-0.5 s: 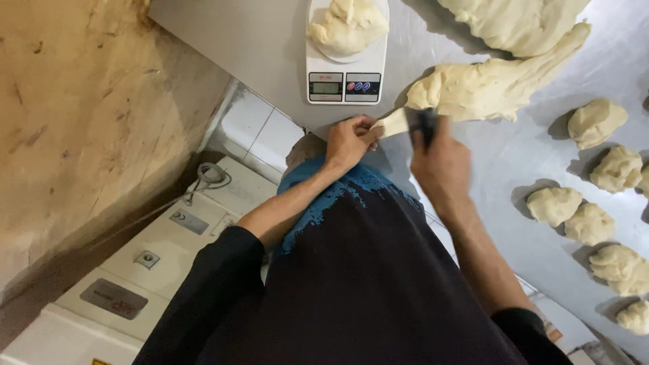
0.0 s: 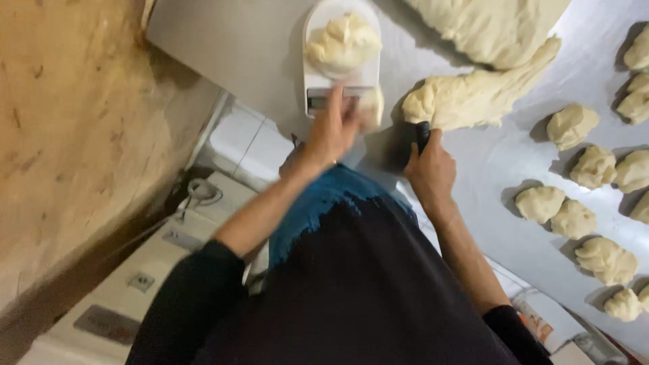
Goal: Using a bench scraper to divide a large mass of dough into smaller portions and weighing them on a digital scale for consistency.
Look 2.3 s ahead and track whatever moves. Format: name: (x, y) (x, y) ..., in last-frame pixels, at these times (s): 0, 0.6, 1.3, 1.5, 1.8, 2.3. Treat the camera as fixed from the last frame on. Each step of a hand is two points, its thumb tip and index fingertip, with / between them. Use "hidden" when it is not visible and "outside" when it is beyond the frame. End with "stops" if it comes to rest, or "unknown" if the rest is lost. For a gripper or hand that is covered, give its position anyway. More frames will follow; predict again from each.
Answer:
bench scraper with black handle: (412, 142) (460, 145) (420, 141) (396, 131) (408, 146) (416, 158)
small piece of dough: (371, 107) (317, 56) hidden hidden hidden hidden
left hand: (366, 113)/(361, 94) (399, 140)/(392, 143) (379, 140)/(376, 140) (382, 143)/(376, 144) (371, 149)/(364, 141) (328, 34)/(333, 18)
right hand: (412, 148)/(429, 142) (462, 136)/(478, 140) (420, 142)/(438, 135) (399, 138)/(413, 124) (403, 149)/(423, 142) (413, 155)/(433, 151)

